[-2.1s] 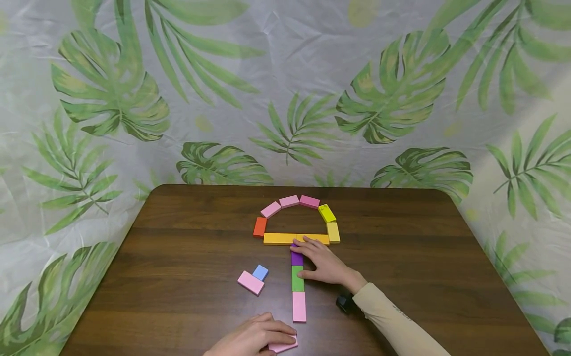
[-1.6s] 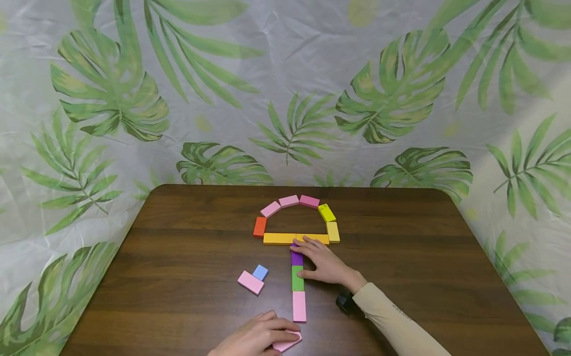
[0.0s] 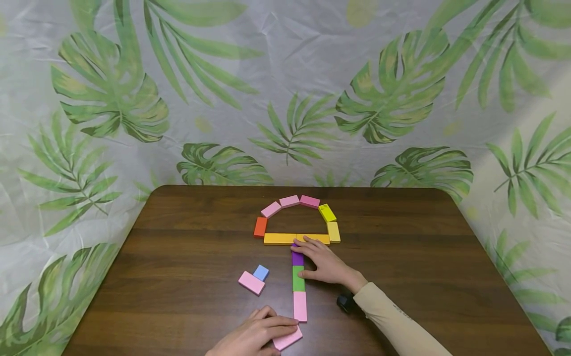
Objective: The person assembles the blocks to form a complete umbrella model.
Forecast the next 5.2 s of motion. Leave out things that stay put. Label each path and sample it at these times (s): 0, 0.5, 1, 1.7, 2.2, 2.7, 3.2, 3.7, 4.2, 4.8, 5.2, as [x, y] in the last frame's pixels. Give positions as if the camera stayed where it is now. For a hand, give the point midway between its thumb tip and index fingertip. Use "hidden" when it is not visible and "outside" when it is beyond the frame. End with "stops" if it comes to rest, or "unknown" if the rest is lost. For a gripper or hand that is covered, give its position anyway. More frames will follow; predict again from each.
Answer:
pink rectangular block: [252, 283] [252, 283] [252, 283] [252, 283] [256, 288] [253, 299] [255, 316] [256, 336] [259, 340] stops
left hand: [293, 335] [292, 335] [291, 336] [291, 332] [267, 289] [263, 300] [265, 317] [268, 337] [269, 343] [272, 341] [276, 337]

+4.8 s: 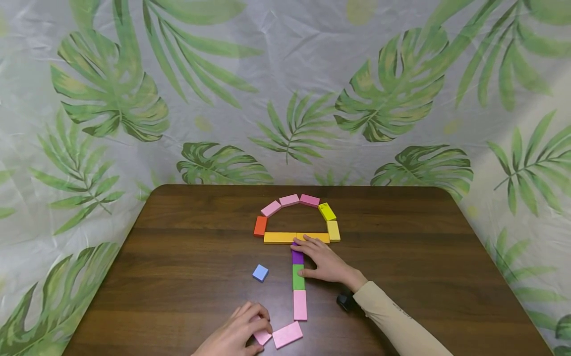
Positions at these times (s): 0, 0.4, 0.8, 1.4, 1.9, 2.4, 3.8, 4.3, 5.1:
small blue square block: [260, 272] [260, 272] [260, 272] [260, 272] [261, 272] [260, 276] [250, 305] [250, 305] [249, 309]
left hand: [273, 338] [277, 334] [287, 336] [285, 335] [268, 282] [268, 279] [258, 313] [259, 319] [259, 310]

